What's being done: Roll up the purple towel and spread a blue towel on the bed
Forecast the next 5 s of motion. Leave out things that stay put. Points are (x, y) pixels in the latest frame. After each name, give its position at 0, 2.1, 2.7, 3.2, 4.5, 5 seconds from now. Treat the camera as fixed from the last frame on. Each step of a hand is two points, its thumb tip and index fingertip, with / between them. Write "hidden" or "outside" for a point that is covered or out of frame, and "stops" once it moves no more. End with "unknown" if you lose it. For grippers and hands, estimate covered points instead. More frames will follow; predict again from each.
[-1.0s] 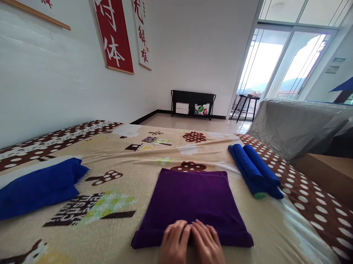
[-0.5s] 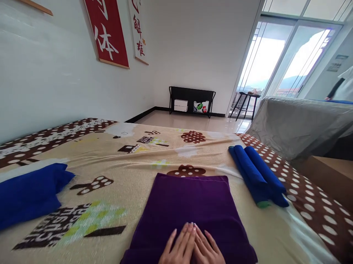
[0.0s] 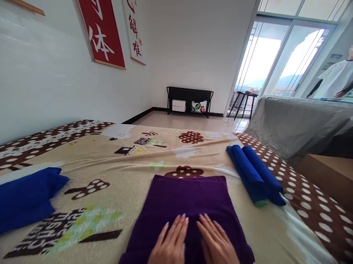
purple towel: (188, 216) (187, 232) (186, 233) (186, 229) (185, 226) (187, 227)
left hand: (176, 240)/(189, 221) (145, 261)/(152, 243) outside/(177, 252) (167, 256)/(174, 234) (155, 205)/(159, 189) unknown
right hand: (209, 237)/(198, 221) (234, 251)/(227, 238) outside/(203, 248) (209, 246)/(205, 230) (221, 203)/(219, 188) (241, 261)/(230, 246)

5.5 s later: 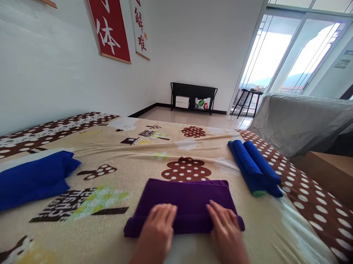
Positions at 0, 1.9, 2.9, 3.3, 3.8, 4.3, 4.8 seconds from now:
purple towel: (186, 207) (186, 204) (185, 206) (184, 207) (183, 207) (182, 204) (182, 198)
left hand: (164, 224)/(176, 210) (137, 236)/(153, 217) (158, 207)/(157, 192) (159, 202)/(159, 187) (137, 229)/(150, 210) (151, 206)/(161, 196) (156, 209)/(159, 190)
right hand: (220, 228)/(208, 211) (234, 235)/(223, 218) (214, 203)/(212, 192) (213, 205)/(210, 191) (231, 220)/(219, 206) (215, 205)/(203, 193) (215, 205)/(212, 188)

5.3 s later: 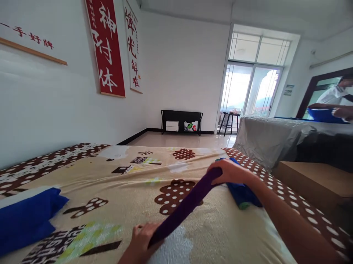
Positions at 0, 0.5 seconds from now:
purple towel: (185, 206) (197, 210)
left hand: (163, 237)/(164, 223) outside/(191, 247)
right hand: (211, 184)/(207, 176) (196, 196)/(200, 175)

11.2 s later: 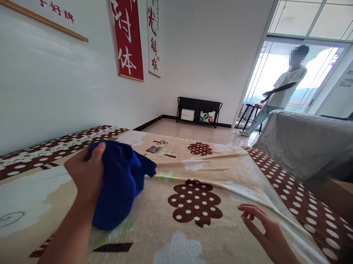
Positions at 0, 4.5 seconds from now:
right hand: (243, 218)/(238, 210) (320, 242)/(315, 240)

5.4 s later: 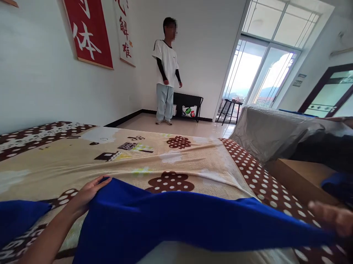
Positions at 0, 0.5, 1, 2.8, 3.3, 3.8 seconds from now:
blue towel: (185, 219) (170, 224) (173, 211) (174, 208) (172, 229) (173, 240)
left hand: (115, 176)/(115, 177) (101, 180)/(100, 179) unknown

